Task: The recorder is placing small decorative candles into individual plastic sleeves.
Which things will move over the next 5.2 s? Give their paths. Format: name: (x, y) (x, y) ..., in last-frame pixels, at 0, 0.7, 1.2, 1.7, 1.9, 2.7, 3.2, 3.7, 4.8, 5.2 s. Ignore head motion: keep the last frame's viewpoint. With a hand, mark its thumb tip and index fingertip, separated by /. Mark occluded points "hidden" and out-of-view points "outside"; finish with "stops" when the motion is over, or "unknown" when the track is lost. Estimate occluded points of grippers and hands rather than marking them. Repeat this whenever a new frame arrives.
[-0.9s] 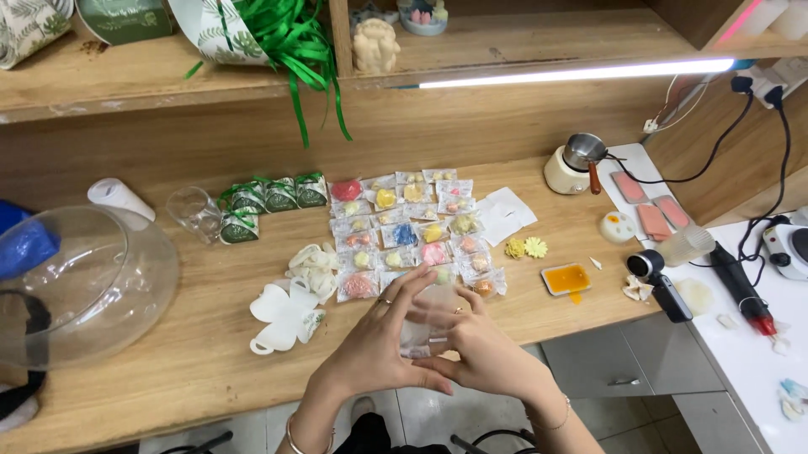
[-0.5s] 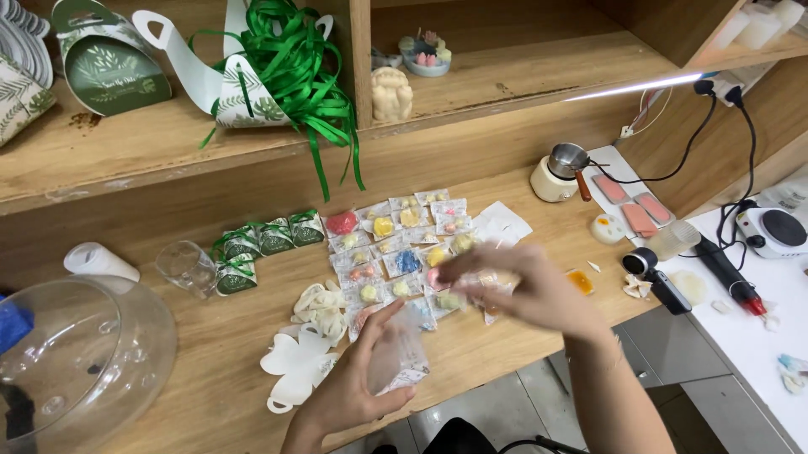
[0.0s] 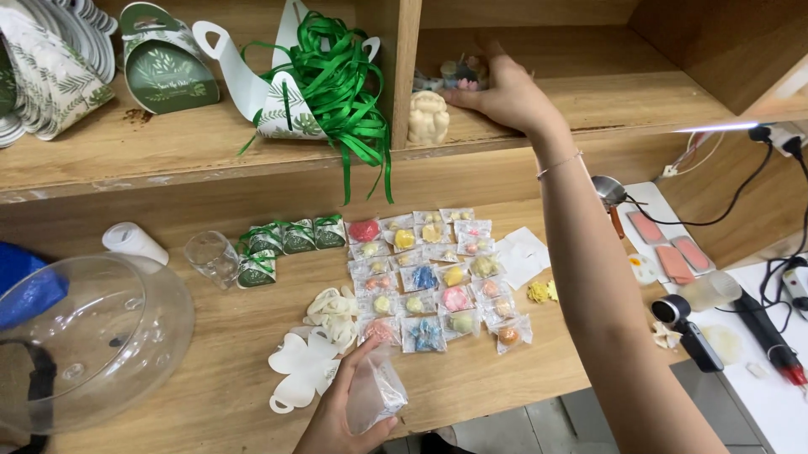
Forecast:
blue ring-shaped candle with flowers: (465, 78) (516, 264) (503, 288) (500, 298) (503, 302) (493, 313) (493, 330) (482, 344) (483, 362) (474, 369)
translucent plastic sleeve: (375, 390) (406, 387) (413, 387) (417, 387) (417, 387) (420, 376) (440, 343) (449, 355) (464, 369) (457, 367)
left hand: (391, 420)/(372, 340) (427, 416)/(401, 340) (431, 416)/(406, 343) (435, 416)/(415, 343) (433, 416)/(415, 343) (438, 403)/(416, 331) (449, 376)/(434, 297) (447, 391)/(452, 309) (450, 371)/(449, 353) (453, 372)/(446, 348)
right hand: (444, 101)/(477, 43) (479, 292)/(550, 249) (506, 305)/(514, 264) (537, 291)/(470, 287) (546, 300)/(471, 283) (479, 336)/(501, 282) (494, 337)/(496, 295) (496, 337)/(475, 320) (513, 346)/(484, 340) (501, 382)/(489, 357)

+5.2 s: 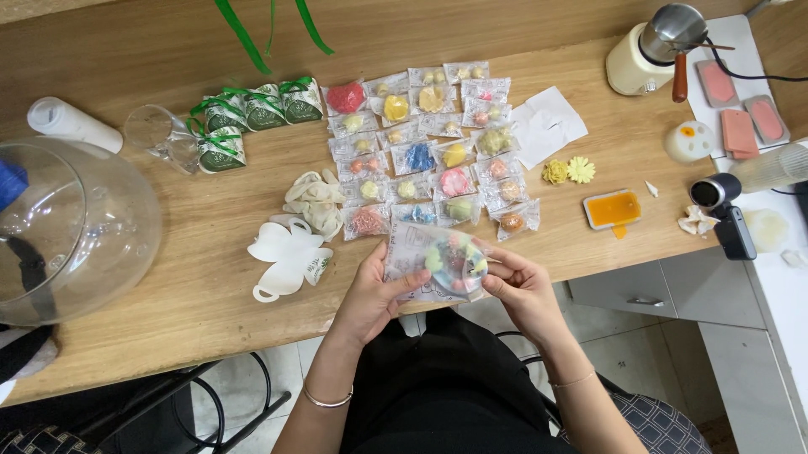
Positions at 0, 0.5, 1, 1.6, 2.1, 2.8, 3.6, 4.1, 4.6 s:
blue ring-shaped candle with flowers: (456, 264) (455, 248) (455, 249) (465, 254) (484, 269) (495, 285) (469, 270) (435, 272) (417, 281)
translucent plastic sleeve: (434, 264) (438, 247) (455, 251) (470, 247) (492, 270) (503, 286) (473, 266) (437, 267) (417, 281)
left hand: (425, 273)/(421, 243) (447, 264)/(430, 229) (474, 286)/(442, 220) (447, 276)/(452, 234) (465, 263)/(473, 255) (490, 264)/(498, 267) (464, 267)/(435, 208) (436, 284)/(428, 244) (415, 286)/(397, 273)
right hand: (485, 278)/(475, 250) (521, 270)/(485, 259) (498, 273)/(478, 262) (489, 269)/(485, 250) (496, 295)/(510, 266) (527, 265)/(540, 257) (498, 257)/(495, 255) (455, 245)/(447, 252) (433, 260)/(433, 258)

